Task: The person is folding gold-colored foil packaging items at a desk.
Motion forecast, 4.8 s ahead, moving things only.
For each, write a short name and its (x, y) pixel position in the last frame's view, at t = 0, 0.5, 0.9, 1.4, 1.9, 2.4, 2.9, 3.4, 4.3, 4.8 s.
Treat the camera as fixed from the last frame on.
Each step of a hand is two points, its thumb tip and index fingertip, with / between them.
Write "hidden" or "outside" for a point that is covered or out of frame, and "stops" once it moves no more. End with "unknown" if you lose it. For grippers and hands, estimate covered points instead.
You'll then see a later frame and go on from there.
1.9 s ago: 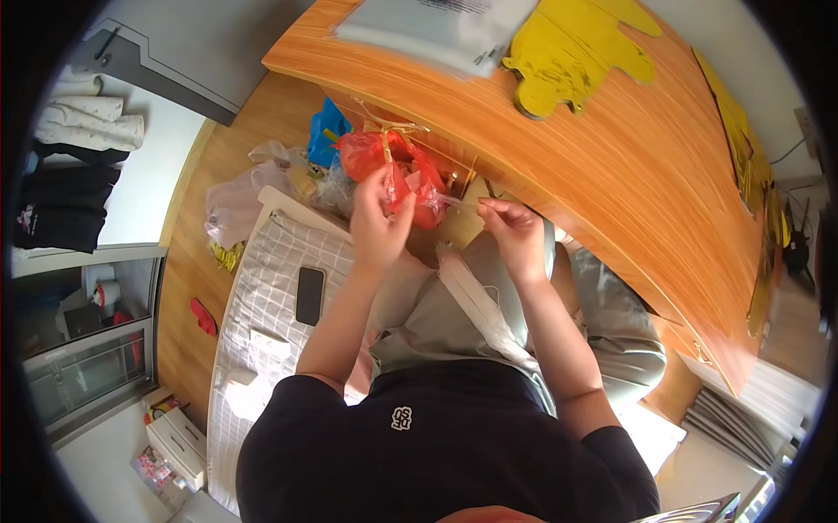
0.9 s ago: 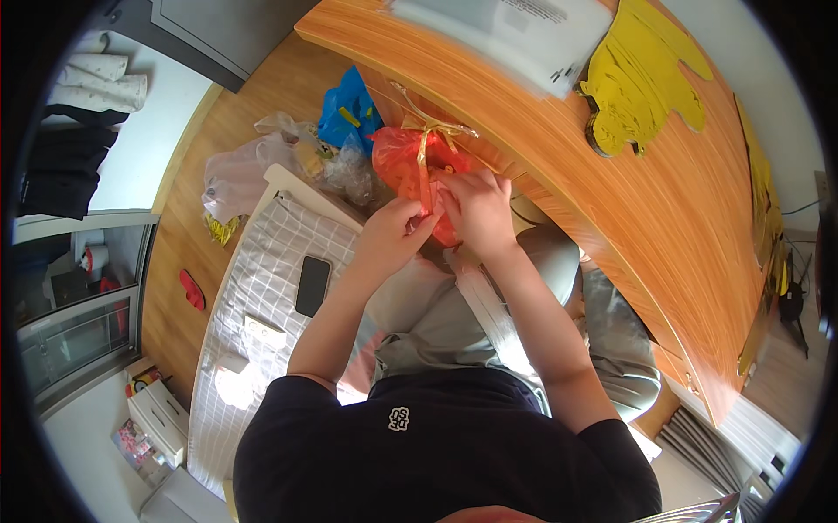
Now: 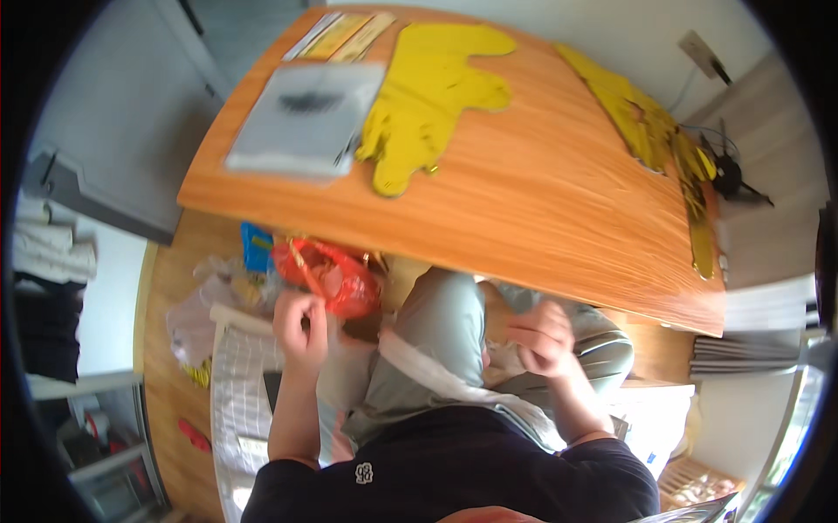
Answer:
gold foil letter A balloon: (631, 115) (631, 115) (630, 109) (634, 110) (629, 107) (661, 67) (722, 50) (770, 190) (719, 395) (708, 381)
left hand: (317, 302)/(316, 302) (616, 164)/(613, 148) (618, 141)/(602, 108) (619, 150)/(596, 111) (613, 144)/(592, 105) (616, 146)/(592, 108) (618, 148)/(593, 110) (626, 149)/(604, 106) (699, 317)/(715, 277) (650, 394)/(639, 365)
right hand: (519, 332)/(507, 332) (632, 155)/(635, 147) (622, 154)/(629, 142) (627, 141)/(633, 148) (636, 145)/(631, 142) (696, 62)/(693, 58) unknown

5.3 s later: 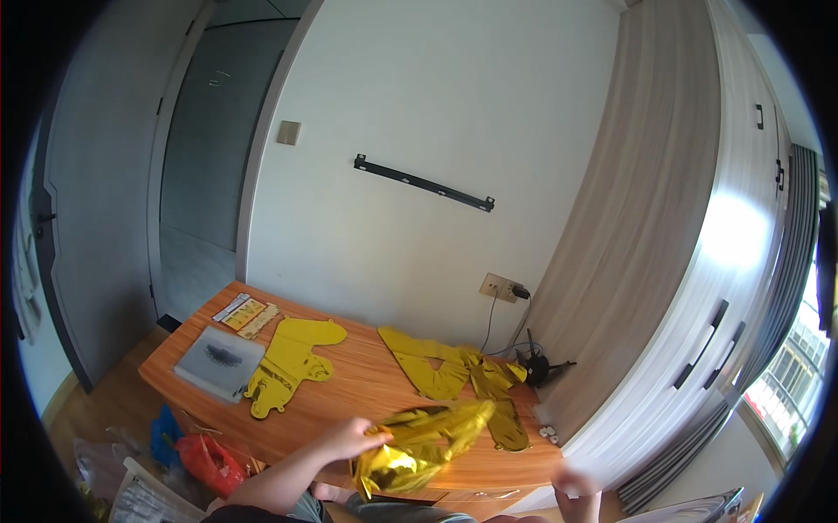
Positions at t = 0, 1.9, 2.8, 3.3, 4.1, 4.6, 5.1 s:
gold foil letter A balloon: (419, 445) (347, 413) stops
left hand: (390, 439)/(384, 439) (267, 515)/(258, 497) outside stops
right hand: (557, 481)/(561, 465) (377, 487)/(403, 470) (364, 494)/(396, 489) (320, 497)/(332, 500) (402, 407)/(410, 395) (414, 411)/(407, 397) (424, 412)/(410, 396)

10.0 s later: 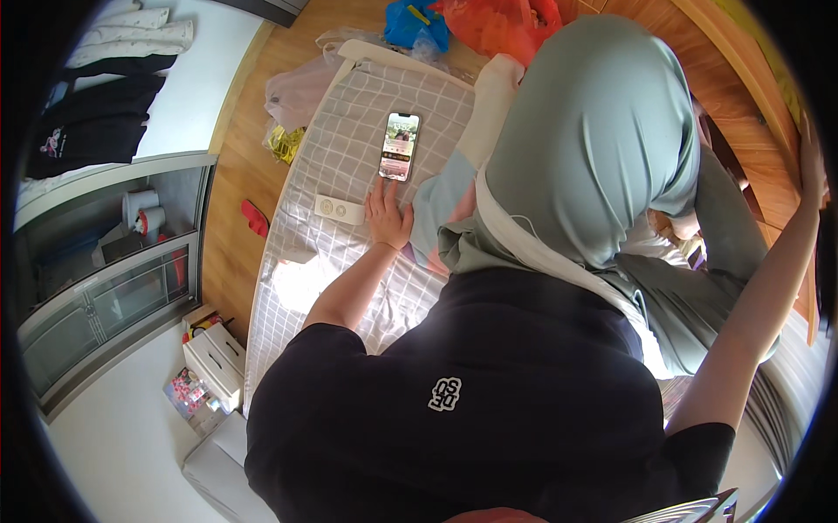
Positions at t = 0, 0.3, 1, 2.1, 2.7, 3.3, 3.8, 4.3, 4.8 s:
left hand: (412, 204)/(395, 177) (404, 206)/(388, 181) (406, 174)/(387, 152) (734, 70)/(729, 32) (731, 71)/(731, 35) unknown

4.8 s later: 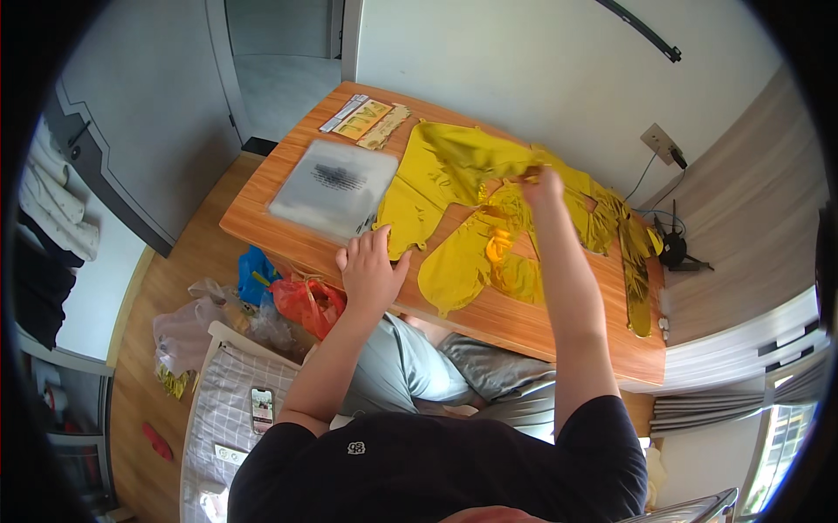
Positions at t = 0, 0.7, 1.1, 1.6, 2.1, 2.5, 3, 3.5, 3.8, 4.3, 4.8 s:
gold foil letter F balloon: (482, 154) (544, 232) (539, 261) (530, 258) (519, 252) stops
left hand: (401, 255)/(383, 229) (404, 251)/(383, 225) (427, 280)/(425, 262) (430, 284)/(426, 264) (461, 276)/(466, 262) (606, 316)/(610, 309) (620, 306)/(621, 295) (617, 307)/(631, 288) (620, 308)/(630, 294) (618, 310)/(623, 299) (619, 309)/(620, 304)
right hand: (536, 160)/(531, 157) (553, 291)/(547, 282) (526, 341)/(522, 330) (518, 331)/(513, 322) (634, 308)/(639, 301) (624, 311)/(628, 308) (623, 306)/(622, 305) (632, 296)/(631, 299) (637, 293)/(633, 299) (643, 290)/(636, 296) (635, 301)/(633, 295)

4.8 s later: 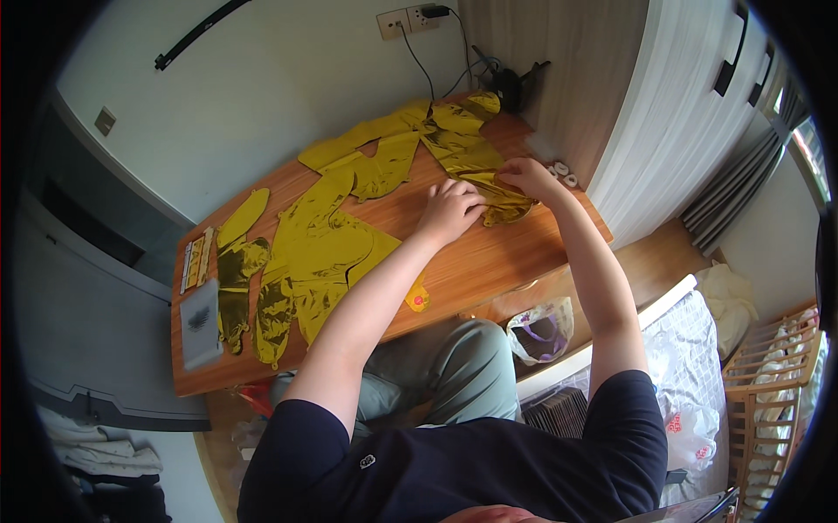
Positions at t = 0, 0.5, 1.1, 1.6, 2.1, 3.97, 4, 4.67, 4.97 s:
gold foil letter L balloon: (469, 160) (470, 157) (470, 159) (470, 154) (474, 145) (480, 158) (486, 151) (486, 25) (459, 118)
left hand: (480, 210)/(480, 203) (480, 203)/(476, 199) (483, 202)/(482, 194) (494, 195)/(488, 179) (509, 186)/(506, 177) (481, 199)/(477, 196) (484, 198)/(480, 195) (489, 201)/(480, 196) (478, 172)/(484, 164)
right hand: (498, 182)/(498, 176) (498, 203)/(504, 180) (506, 182)/(513, 182) (523, 173)/(517, 166) (538, 163)/(536, 162) (495, 148)/(499, 146) (499, 136)/(505, 134) outside (567, 173)/(538, 151)

